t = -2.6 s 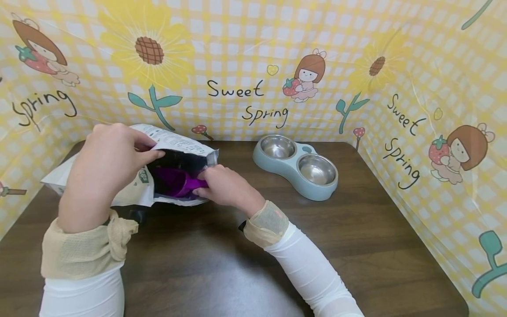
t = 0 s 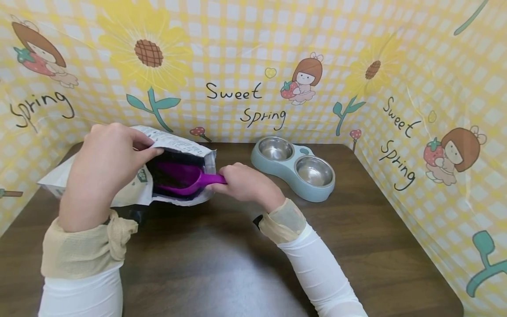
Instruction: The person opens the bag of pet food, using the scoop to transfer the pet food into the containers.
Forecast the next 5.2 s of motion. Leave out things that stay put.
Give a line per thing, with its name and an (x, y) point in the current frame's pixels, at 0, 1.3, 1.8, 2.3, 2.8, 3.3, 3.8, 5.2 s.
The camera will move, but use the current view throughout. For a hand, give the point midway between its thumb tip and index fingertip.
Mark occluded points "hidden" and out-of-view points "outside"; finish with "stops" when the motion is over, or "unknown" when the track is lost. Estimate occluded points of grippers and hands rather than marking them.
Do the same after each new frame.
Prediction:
purple plastic scoop: (190, 179) (215, 173) (233, 170) (251, 165) (266, 156) (280, 146) (289, 143) (298, 147)
right hand: (211, 189) (245, 178) (261, 174) (276, 171) (287, 167) (298, 161) (303, 159) (308, 158)

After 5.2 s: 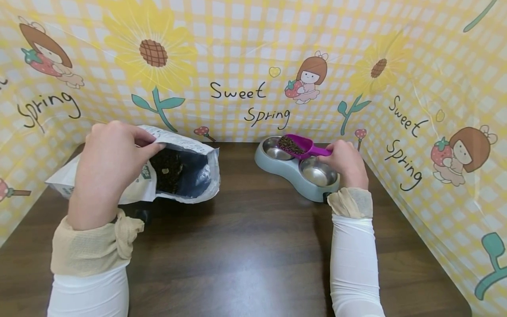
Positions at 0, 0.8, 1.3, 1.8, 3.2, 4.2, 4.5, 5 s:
purple plastic scoop: (302, 147) (297, 147) (291, 147) (292, 147) (297, 142) (289, 136) (280, 137) (258, 170)
right hand: (312, 157) (308, 156) (304, 155) (306, 152) (309, 149) (303, 152) (299, 154) (284, 176)

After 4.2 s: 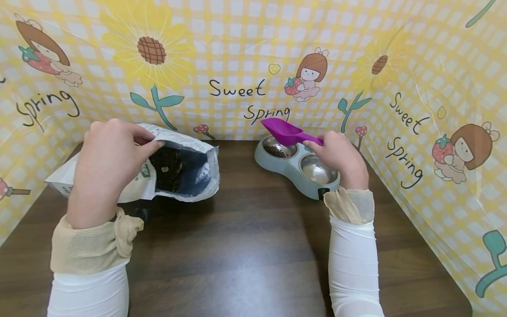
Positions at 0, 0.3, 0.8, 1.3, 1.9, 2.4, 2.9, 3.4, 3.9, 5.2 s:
purple plastic scoop: (289, 134) (280, 135) (257, 168) (217, 171) (192, 175) (184, 179) stops
right hand: (303, 150) (299, 152) (284, 174) (244, 179) (213, 177) (205, 181) (204, 179) (197, 183) (194, 187) (193, 187)

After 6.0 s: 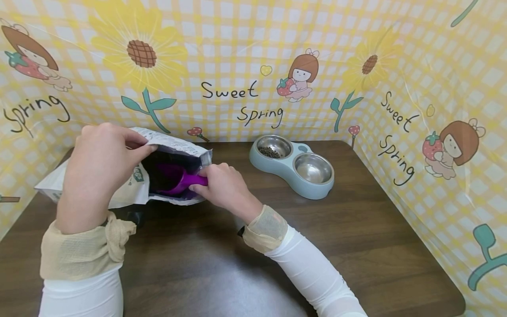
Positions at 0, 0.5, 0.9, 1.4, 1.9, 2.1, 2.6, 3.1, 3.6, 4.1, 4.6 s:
purple plastic scoop: (178, 179) (178, 178) (177, 177) (181, 176) (185, 171) (188, 173) (189, 171) (193, 171) (202, 171) (218, 170) (246, 167)
right hand: (188, 186) (189, 184) (190, 183) (192, 183) (201, 181) (206, 182) (209, 179) (215, 177) (224, 173) (241, 170) (267, 167)

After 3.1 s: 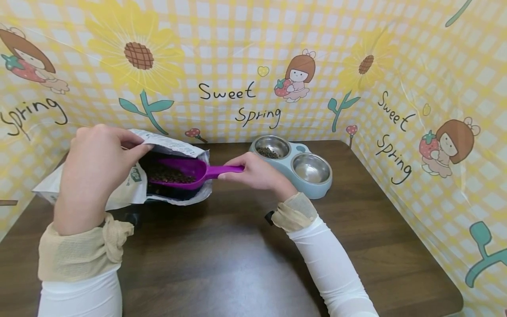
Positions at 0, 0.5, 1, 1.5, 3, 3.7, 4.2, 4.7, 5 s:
purple plastic scoop: (192, 173) (201, 172) (216, 171) (244, 167) (301, 142) (301, 144) stops
right hand: (214, 178) (222, 174) (239, 171) (265, 167) (309, 152) (310, 153) (309, 153) stops

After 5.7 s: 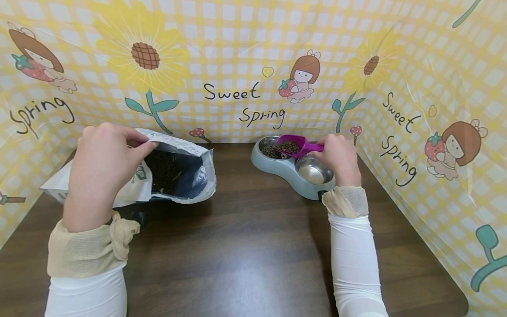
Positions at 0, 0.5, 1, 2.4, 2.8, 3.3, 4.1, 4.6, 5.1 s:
purple plastic scoop: (297, 146) (294, 145) (294, 145) (297, 142) (293, 143) (296, 137) (296, 135) (298, 135) (300, 129)
right hand: (303, 152) (301, 151) (301, 150) (308, 148) (305, 147) (309, 144) (309, 138) (309, 145) (312, 144)

